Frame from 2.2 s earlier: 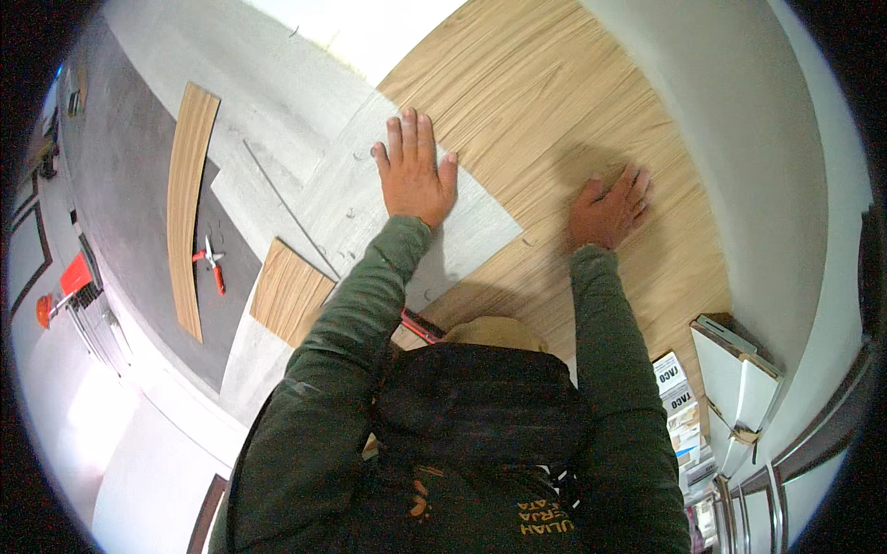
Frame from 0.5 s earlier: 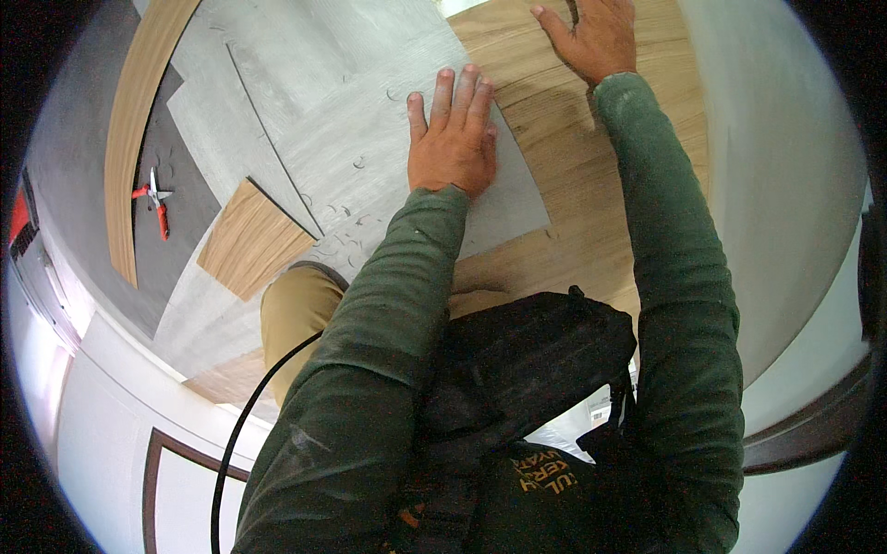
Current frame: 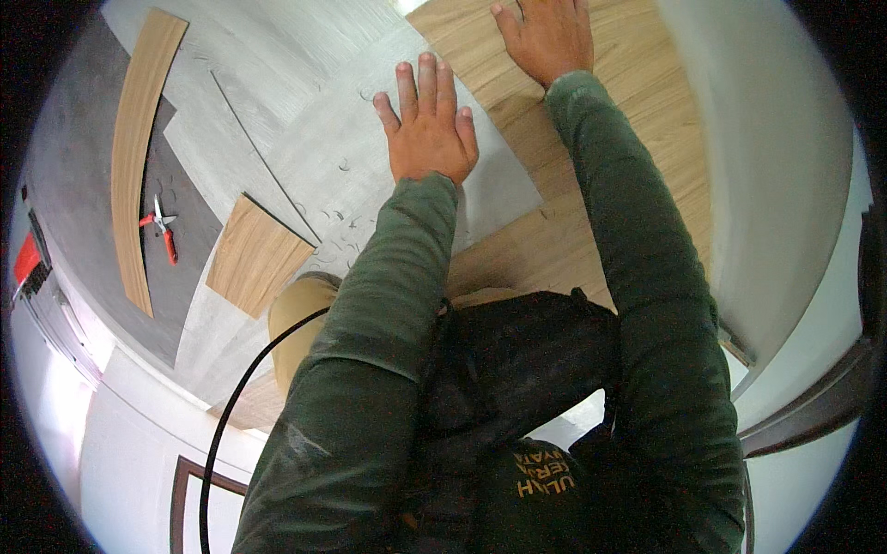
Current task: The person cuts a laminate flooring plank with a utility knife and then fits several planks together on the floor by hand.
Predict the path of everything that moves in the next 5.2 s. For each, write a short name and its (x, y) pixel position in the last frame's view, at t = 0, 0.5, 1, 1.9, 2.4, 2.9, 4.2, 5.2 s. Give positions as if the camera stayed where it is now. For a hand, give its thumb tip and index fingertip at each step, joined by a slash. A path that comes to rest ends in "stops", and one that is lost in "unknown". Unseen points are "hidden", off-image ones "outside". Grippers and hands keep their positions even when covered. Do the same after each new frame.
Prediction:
short wood-grain laminate plank: (516, 28) (521, 17) (529, 14) (525, 9) (525, 9) (525, 9) (530, 17) (505, 11)
left hand: (465, 111)/(445, 65) (476, 115)/(464, 70) (475, 114)/(443, 68) (456, 109)/(429, 67) (448, 107)/(421, 67) (442, 103)/(417, 62) (491, 60)/outside (448, 2)/outside
right hand: (504, 5)/outside (505, 6)/outside (511, 3)/outside (590, 174)/(619, 154) (585, 182)/(612, 161) stops

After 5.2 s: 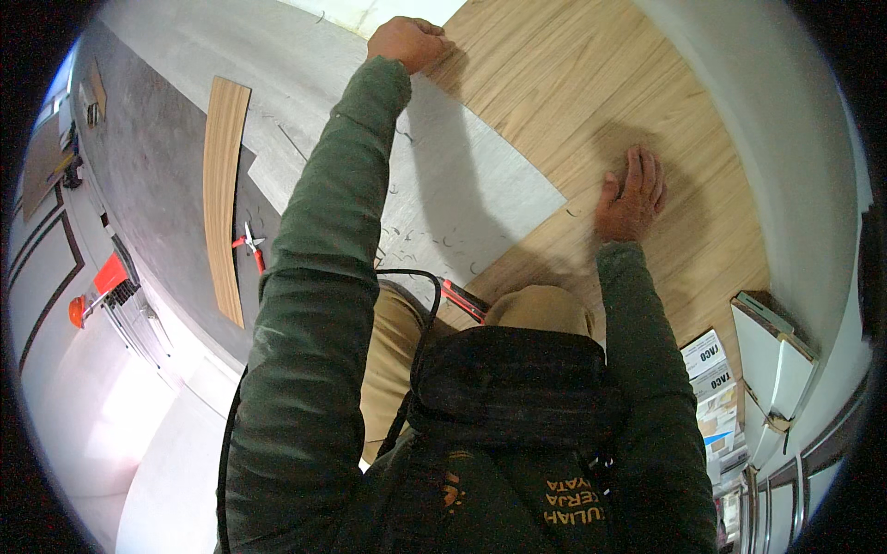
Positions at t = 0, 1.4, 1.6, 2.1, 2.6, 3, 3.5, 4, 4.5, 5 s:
short wood-grain laminate plank: (493, 36) (502, 20) (501, 26) (489, 31) (495, 47) (353, 85) (193, 226) (212, 406) (297, 496) (374, 498)
red and black utility knife: (464, 301) (464, 301) (464, 301) (464, 301) (464, 301) (464, 301) (456, 291) (320, 535) outside outside
left hand: (448, 41)/(435, 34) (437, 40)/(426, 42) (432, 39)/(424, 40) (433, 35)/(427, 36) (458, 37)/(441, 38) (320, 123)/(330, 120) (232, 260)/(237, 223) (254, 423)/(241, 362) (348, 535)/(354, 514) (334, 529)/(332, 475)
right hand: (613, 173)/(633, 149) (614, 179)/(634, 151) (610, 180)/(631, 153) (613, 175)/(635, 150) (613, 176)/(634, 152) (604, 174)/(623, 153) (470, 286)/(476, 268) (350, 473)/(352, 421) outside outside/(392, 542)

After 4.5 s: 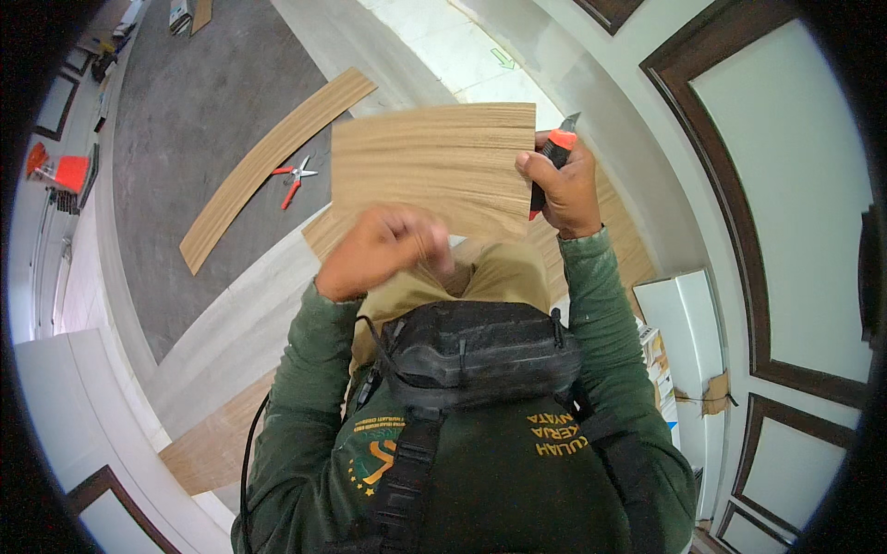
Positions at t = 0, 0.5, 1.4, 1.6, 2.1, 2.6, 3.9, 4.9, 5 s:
short wood-grain laminate plank: (434, 166) (458, 238) (440, 244) (444, 244) (452, 246) (456, 249) (441, 248) (442, 256) (442, 256)
red and black utility knife: (552, 163) (537, 225) (479, 225) (479, 220) (483, 221) (486, 223) (472, 187) (474, 201) (474, 201)
left hand: (445, 239)/(445, 235) (475, 176)/(452, 183) (454, 167)/(450, 193) (458, 167)/(455, 193) (469, 169)/(465, 193) (474, 172)/(473, 193) (455, 164)/(462, 196) (460, 169)/(459, 205) (461, 169)/(461, 205)
right hand: (521, 154)/(524, 149) (558, 192)/(525, 179) (478, 214)/(482, 219) (476, 207)/(483, 213) (481, 211)/(487, 215) (484, 219)/(488, 224) (473, 169)/(469, 180) (474, 181)/(469, 196) (474, 184)/(469, 196)

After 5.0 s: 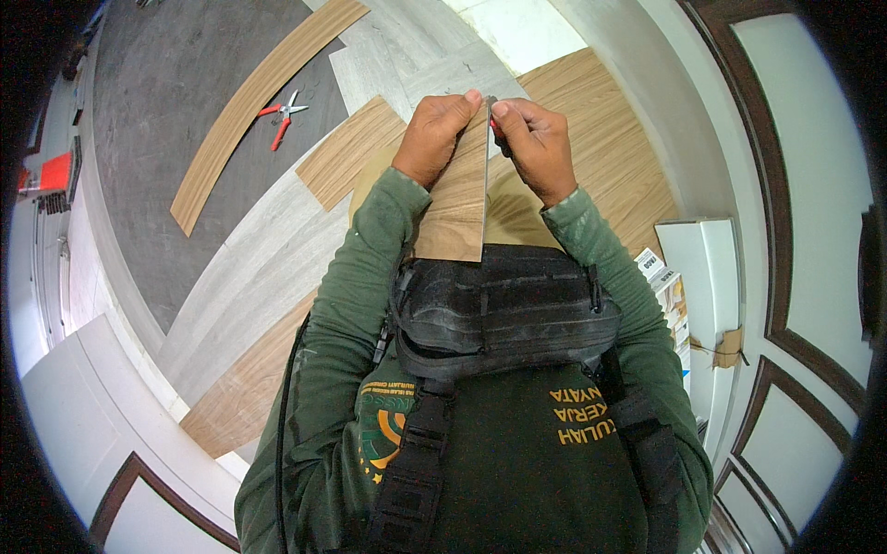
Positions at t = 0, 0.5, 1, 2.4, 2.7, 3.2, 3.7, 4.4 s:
short wood-grain laminate plank: (456, 194) (453, 192) (454, 191) (451, 179) (450, 175) (448, 144) (436, 145) (430, 98)
red and black utility knife: (498, 129) (496, 140) (496, 144) (489, 150) (489, 156) (518, 144) (509, 183) (490, 181)
left hand: (476, 91)/(477, 133) (472, 89)/(473, 130) (475, 89)/(475, 130) (468, 79)/(471, 119) (467, 75)/(468, 117) (457, 55)/(459, 91) (467, 61)/(455, 88) (500, 75)/(482, 82)
right hand: (494, 108)/(487, 123) (489, 123)/(485, 132) (490, 130)/(486, 138) (483, 139)/(479, 148) (481, 147)/(476, 152) (517, 134)/(503, 149) (499, 142)/(489, 168) (481, 149)/(486, 147)

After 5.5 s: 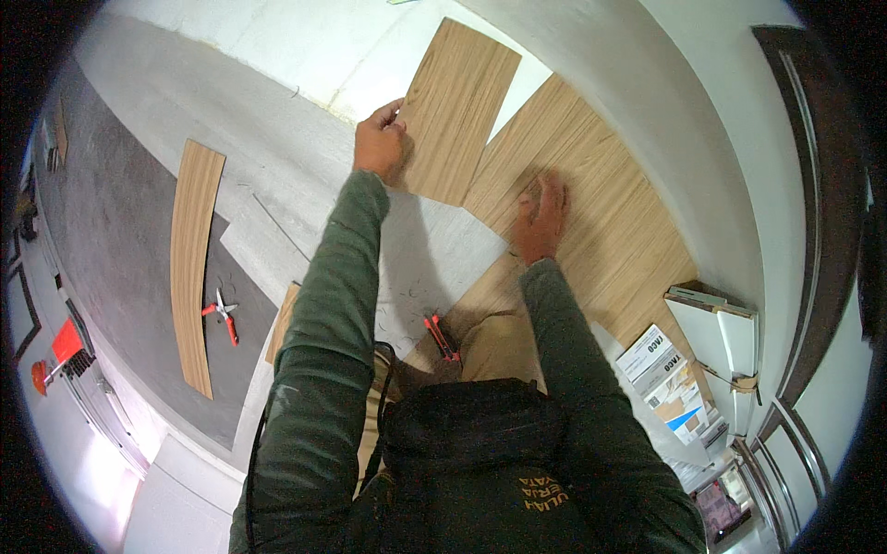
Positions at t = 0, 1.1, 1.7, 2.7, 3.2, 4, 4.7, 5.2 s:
short wood-grain laminate plank: (455, 111) (448, 108) (456, 102) (469, 92) (457, 99) (443, 102) (448, 108) (448, 108)
left hand: (400, 124)/(402, 106) (447, 120)/(427, 91) (474, 123)/(451, 89) (444, 118)/(418, 86) (453, 112)/(423, 80) (452, 92)/(413, 69) (424, 177)/(406, 149) (423, 183)/(420, 166)
right hand: (521, 198)/(539, 176) (533, 194)/(557, 169) stops

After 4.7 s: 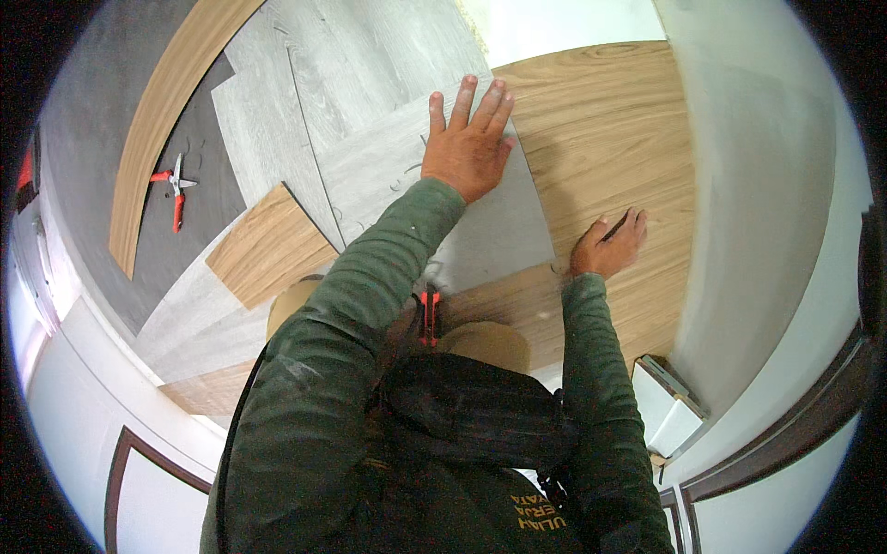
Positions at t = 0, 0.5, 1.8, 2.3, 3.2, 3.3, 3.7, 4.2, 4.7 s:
short wood-grain laminate plank: (593, 90) (593, 90) (593, 90) (594, 87) (591, 96) (593, 99) (587, 102) (586, 112) (586, 112)
left hand: (509, 140)/(510, 99) (504, 146)/(511, 126) (502, 126)/(479, 75) (511, 133)/(483, 79) (482, 120)/(470, 77) (486, 120)/(474, 76) (487, 119)/(475, 76) (479, 117)/(467, 74) (481, 115)/(468, 70)
right hand: (606, 218)/(635, 209) (602, 218)/(633, 210) (609, 114)/(631, 94) (594, 67)/(623, 45) (597, 70)/(625, 49) (600, 70)/(628, 50) (597, 75)/(629, 57) (560, 171)/(578, 142) (564, 227)/(590, 207)

